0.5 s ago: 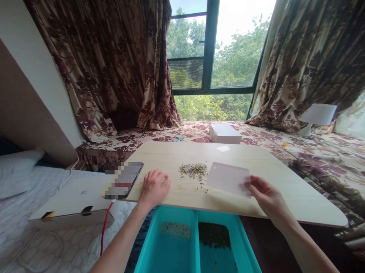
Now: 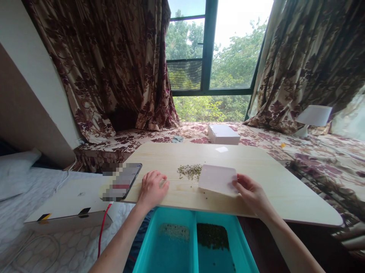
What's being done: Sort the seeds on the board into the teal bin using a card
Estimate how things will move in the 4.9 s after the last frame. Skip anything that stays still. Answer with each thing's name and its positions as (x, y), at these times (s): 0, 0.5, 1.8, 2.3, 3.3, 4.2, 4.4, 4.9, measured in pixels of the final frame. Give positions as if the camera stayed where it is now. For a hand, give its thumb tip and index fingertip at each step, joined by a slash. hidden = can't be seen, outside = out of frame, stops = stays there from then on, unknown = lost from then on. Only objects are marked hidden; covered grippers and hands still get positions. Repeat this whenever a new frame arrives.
translucent white plastic card: (218, 180) (204, 172) (164, 200) (191, 202) (222, 191) (157, 208) (174, 208) (237, 177)
right hand: (232, 179)/(231, 177) (216, 171)/(216, 171) (174, 179)/(170, 179) (202, 181)/(199, 182) (236, 185)/(232, 184) (178, 188)/(171, 187) (193, 189)/(186, 188) (254, 183)/(252, 179)

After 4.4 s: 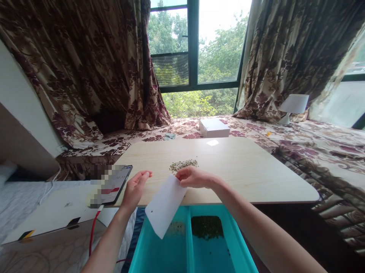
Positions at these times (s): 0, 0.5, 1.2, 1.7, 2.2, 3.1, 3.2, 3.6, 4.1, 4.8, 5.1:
translucent white plastic card: (165, 206) (226, 168) (218, 168) (214, 170) (213, 170) (208, 170) (201, 169) (169, 190) (179, 197) (210, 169) (207, 173)
left hand: (149, 172)/(152, 173) (157, 176)/(158, 178) (158, 178)/(158, 179) (158, 179)/(158, 179) (158, 179)/(158, 179) (159, 179)/(159, 180) (159, 179)/(159, 180) (153, 174)/(157, 175) (155, 175)/(157, 176) stops
right hand: (184, 185)/(177, 185) (241, 171)/(239, 168) (232, 170)/(231, 166) (227, 170)/(226, 165) (226, 170)/(225, 166) (223, 169)/(223, 167) (216, 168)/(216, 166) (186, 176)/(180, 174) (189, 177)/(185, 177) (224, 169)/(223, 166) (221, 170)/(219, 169)

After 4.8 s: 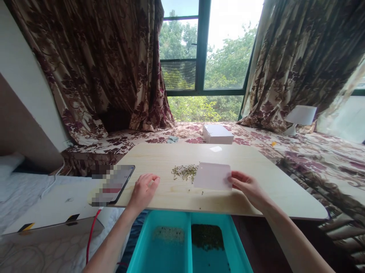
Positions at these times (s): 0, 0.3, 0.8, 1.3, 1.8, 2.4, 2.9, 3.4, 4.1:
translucent white plastic card: (213, 177) (210, 180) (209, 180) (201, 181) (227, 183) (214, 181) stops
right hand: (228, 177)/(227, 175) (225, 179)/(223, 177) (226, 179)/(224, 177) (213, 177)/(211, 176) (244, 184)/(241, 180) (226, 183)/(226, 180) (226, 185)/(227, 182) (226, 184)/(228, 181) (224, 181)/(225, 180)

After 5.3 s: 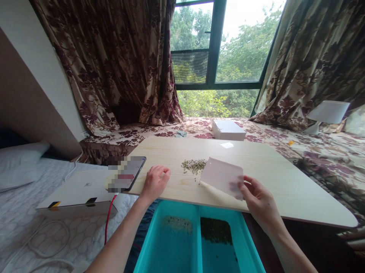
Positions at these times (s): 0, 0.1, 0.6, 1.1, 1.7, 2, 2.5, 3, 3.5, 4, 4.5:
translucent white plastic card: (222, 178) (221, 178) (223, 176) (225, 177) (221, 174) (220, 174) (218, 175) (213, 173) (216, 168) (199, 165) (168, 183)
left hand: (168, 171)/(170, 173) (168, 171)/(170, 173) (168, 171)/(170, 173) (168, 171)/(170, 173) (168, 171)/(170, 173) (168, 171)/(170, 173) (169, 171)/(170, 174) (168, 171)/(170, 174) (169, 171)/(170, 173) (167, 168)/(169, 171) (155, 164)/(160, 166)
right hand: (237, 179)/(237, 177) (236, 179)/(237, 178) (238, 177)/(237, 175) (238, 178)/(238, 176) (236, 175)/(235, 173) (234, 176)/(234, 174) (232, 176)/(232, 174) (227, 174)/(226, 171) (230, 171)/(229, 169) (214, 168)/(212, 165) (184, 171)/(181, 168)

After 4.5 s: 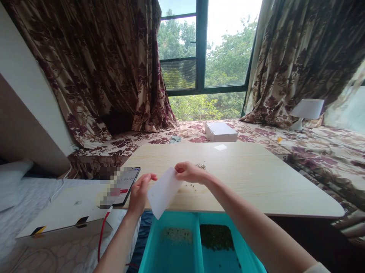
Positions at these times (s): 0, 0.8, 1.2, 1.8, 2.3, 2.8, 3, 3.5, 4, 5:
translucent white plastic card: (164, 193) (176, 193) (190, 206) (233, 184) (233, 175) (223, 176) (221, 180) (232, 193) (229, 198) (223, 196)
left hand: (149, 174)/(155, 176) (151, 175)/(156, 178) (153, 176)/(157, 179) (156, 176)/(158, 181) (166, 181)/(168, 182) stops
right hand: (180, 178)/(176, 176) (189, 180)/(186, 178) (210, 192)/(206, 190) (249, 186)/(246, 185) (249, 177)/(247, 176) (238, 178)/(237, 176) (237, 181)/(236, 179) (244, 198)/(247, 193) (241, 205)/(245, 199) (235, 201)/(238, 195)

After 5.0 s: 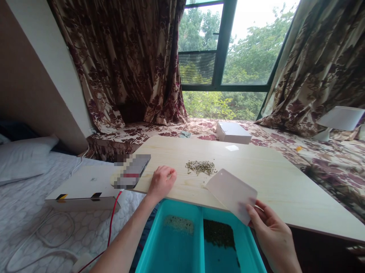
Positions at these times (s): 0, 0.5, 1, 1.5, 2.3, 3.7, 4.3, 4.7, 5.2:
translucent white plastic card: (232, 196) (219, 200) (232, 188) (234, 188) (217, 206) hidden (231, 169) (230, 171) (232, 173)
right hand: (246, 203)/(249, 197) (233, 209)/(235, 203) (246, 195)/(248, 189) (248, 195)/(251, 190) (236, 209)/(236, 202) unknown

